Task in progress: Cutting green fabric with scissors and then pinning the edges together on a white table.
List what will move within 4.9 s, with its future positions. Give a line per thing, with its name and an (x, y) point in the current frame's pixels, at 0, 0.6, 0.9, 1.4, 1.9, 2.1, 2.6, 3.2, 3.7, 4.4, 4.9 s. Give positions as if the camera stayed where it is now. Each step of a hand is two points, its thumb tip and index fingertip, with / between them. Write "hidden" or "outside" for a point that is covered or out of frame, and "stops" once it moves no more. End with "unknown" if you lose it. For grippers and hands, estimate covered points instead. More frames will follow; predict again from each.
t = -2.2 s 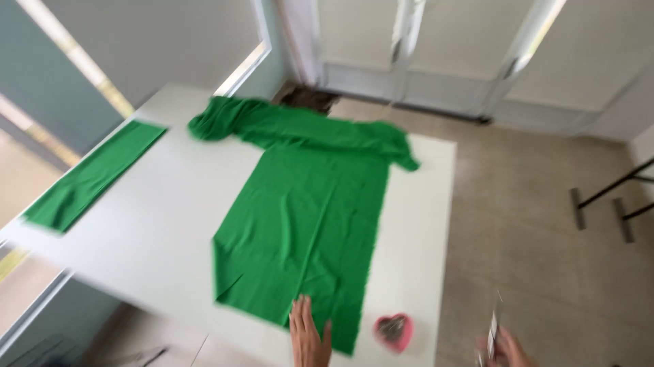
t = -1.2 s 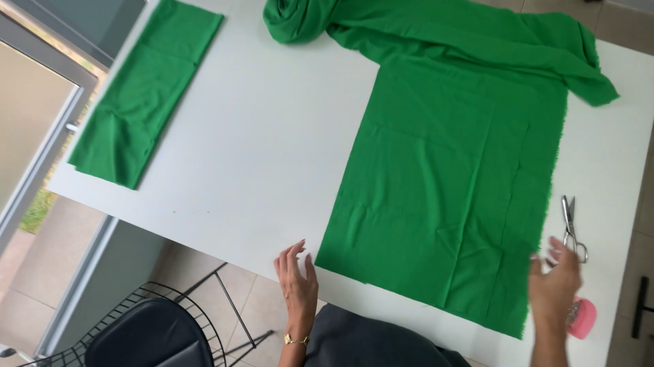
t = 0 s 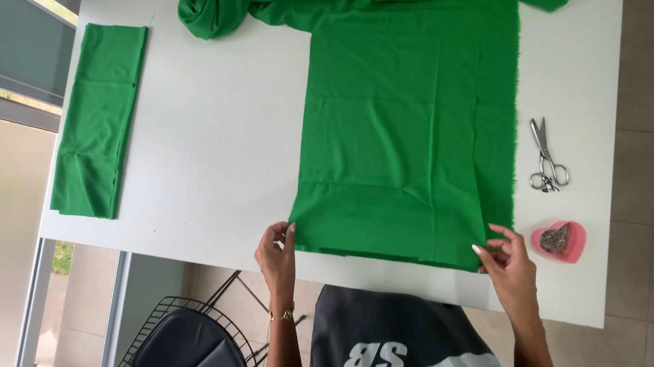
pink heart-shaped pin container: (559, 242) (559, 242) (559, 242) (559, 242) (559, 242) (559, 242) (554, 244) (424, 209) (422, 202) stops
wide rectangular green fabric panel: (388, 148) (389, 146) (390, 144) (389, 143) (386, 145) (383, 149) (382, 147) (373, 146) stops
left hand: (292, 229)/(292, 231) (299, 240)/(294, 239) (300, 240)/(297, 242) (301, 240)/(296, 250) (302, 241)/(286, 235) (304, 240)/(294, 239) (299, 236)/(293, 237) stops
right hand: (474, 255)/(489, 232) (459, 258)/(473, 240) (465, 256)/(480, 240) (471, 257)/(485, 243) (464, 259)/(479, 242) (484, 258)/(501, 242) (524, 251)/(578, 226) (413, 227)/(430, 187) (430, 206)/(435, 195) (434, 207)/(438, 204) (437, 213)/(434, 204)

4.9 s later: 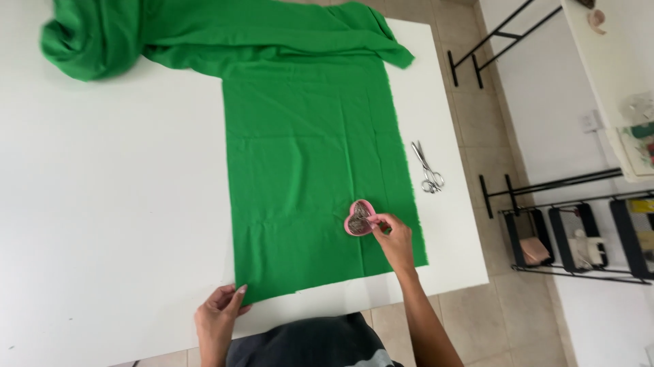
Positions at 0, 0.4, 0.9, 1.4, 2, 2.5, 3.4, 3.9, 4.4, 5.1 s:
small sewing pin: hidden hidden hidden (368, 219) (373, 220) (252, 287) (261, 295) stops
right hand: (373, 227)/(369, 220) (372, 225)/(372, 218) (365, 225)/(369, 222) (370, 223)/(371, 219) (373, 224)/(373, 222) (256, 289)/(255, 288) (263, 292)/(270, 294) stops

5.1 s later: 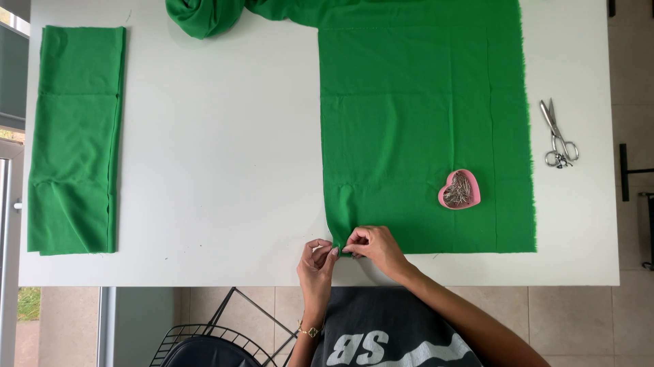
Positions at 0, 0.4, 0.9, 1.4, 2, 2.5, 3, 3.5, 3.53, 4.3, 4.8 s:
left hand: (336, 250)/(329, 246) (333, 251)/(324, 246) (335, 251)/(325, 247) (334, 244)/(336, 230) (352, 196)/(340, 174) (376, 133)/(368, 112) (365, 100)/(351, 76) (364, 54)/(353, 32) (364, 53)/(354, 30) (328, 57)/(326, 46) (329, 46)/(326, 40)
right hand: (342, 251)/(349, 252) (341, 253)/(348, 253) (341, 252)/(348, 252) (357, 253)/(355, 249) (401, 243)/(394, 234) (427, 243)/(418, 233) (502, 168)/(507, 151) (497, 159)/(505, 140) (497, 159)/(505, 140) (462, 54)/(477, 34) (467, 49)/(478, 41)

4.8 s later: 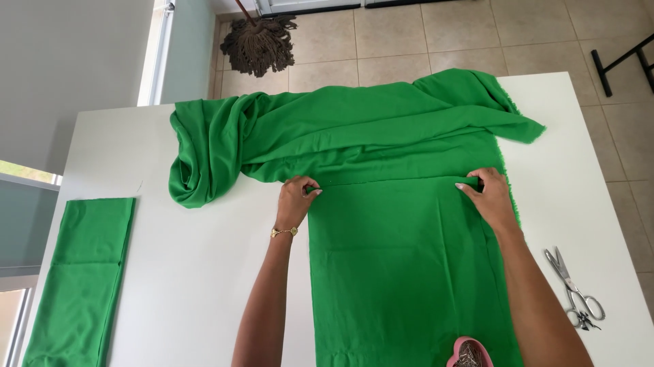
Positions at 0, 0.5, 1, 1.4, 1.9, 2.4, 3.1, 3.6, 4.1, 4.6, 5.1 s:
wide rectangular green fabric panel: (402, 280) (402, 284) (402, 284) (402, 284) (401, 291) (401, 295) (403, 296) (402, 287) (408, 286) (408, 290) (406, 298)
small sewing pin: hidden hidden hidden hidden hidden hidden (470, 362) (458, 364) (332, 318) (335, 324) (339, 322)
left hand: (321, 193)/(318, 188) (355, 205)/(355, 189) (331, 191)/(322, 169) (321, 302)/(299, 284) (329, 329)/(317, 328) (325, 330)/(318, 321) (329, 316)/(320, 330) (328, 314)/(322, 323) (329, 315)/(330, 315) (328, 318)/(329, 316) (328, 317)/(324, 313)
right hand: (459, 187)/(468, 178) (454, 188)/(464, 171) (454, 197)/(468, 173) (479, 353)/(486, 345) outside outside/(470, 365) outside outside/(457, 357) (340, 323)/(343, 321) (337, 330)/(341, 331) (345, 328)/(344, 327)

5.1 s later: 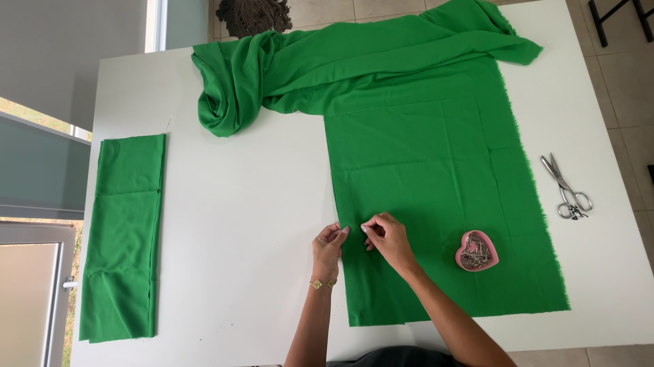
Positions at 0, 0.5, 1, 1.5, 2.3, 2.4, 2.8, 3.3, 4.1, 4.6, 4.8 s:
wide rectangular green fabric panel: (417, 204) (417, 204) (415, 205) (407, 202) (404, 199) (405, 198) (406, 204) (405, 207) (417, 192) stops
small sewing pin: hidden hidden hidden hidden hidden hidden (470, 239) (449, 223) (345, 166) stops
left hand: (347, 228)/(344, 227) (346, 231)/(341, 225) (345, 231)/(340, 226) (337, 201)/(336, 204) (336, 191)/(332, 198) (337, 187)/(334, 195) (332, 169)/(328, 176) stops
right hand: (365, 228)/(364, 229) (363, 229)/(362, 227) (361, 227)/(360, 225) (432, 253)/(432, 246) (473, 243)/(479, 243) (474, 242)/(478, 241) (477, 246)/(478, 238) (457, 224)/(459, 221) (350, 165)/(352, 164) (350, 172)/(350, 169) (350, 171)/(351, 171)

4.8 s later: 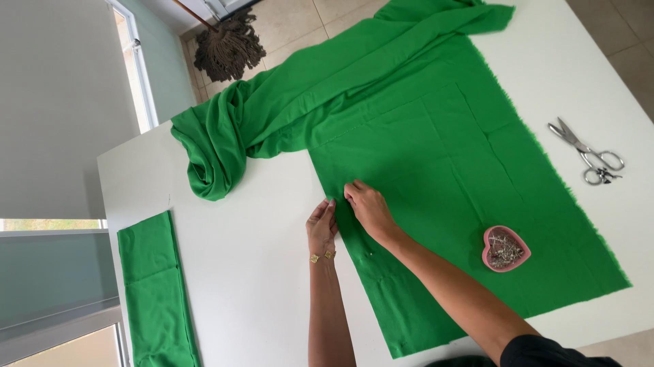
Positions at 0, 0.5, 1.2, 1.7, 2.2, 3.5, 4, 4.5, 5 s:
wide rectangular green fabric panel: (422, 202) (412, 200) (413, 212) (415, 214) (410, 217) (413, 189) stops
small sewing pin: hidden hidden hidden (499, 248) (484, 244) (316, 142) stops
left hand: (333, 203)/(332, 202) (326, 206)/(327, 203) (332, 204)/(330, 207) (329, 203)/(331, 205) (311, 170)/(313, 186) (317, 143)/(316, 145) (320, 145)/(316, 146) (318, 145)/(313, 147) (319, 152)/(314, 148)
right hand: (350, 199)/(349, 200) (372, 227)/(364, 212) (496, 261)/(499, 257) (502, 255)/(502, 246) (485, 248)/(487, 245) (320, 142)/(321, 141) stops

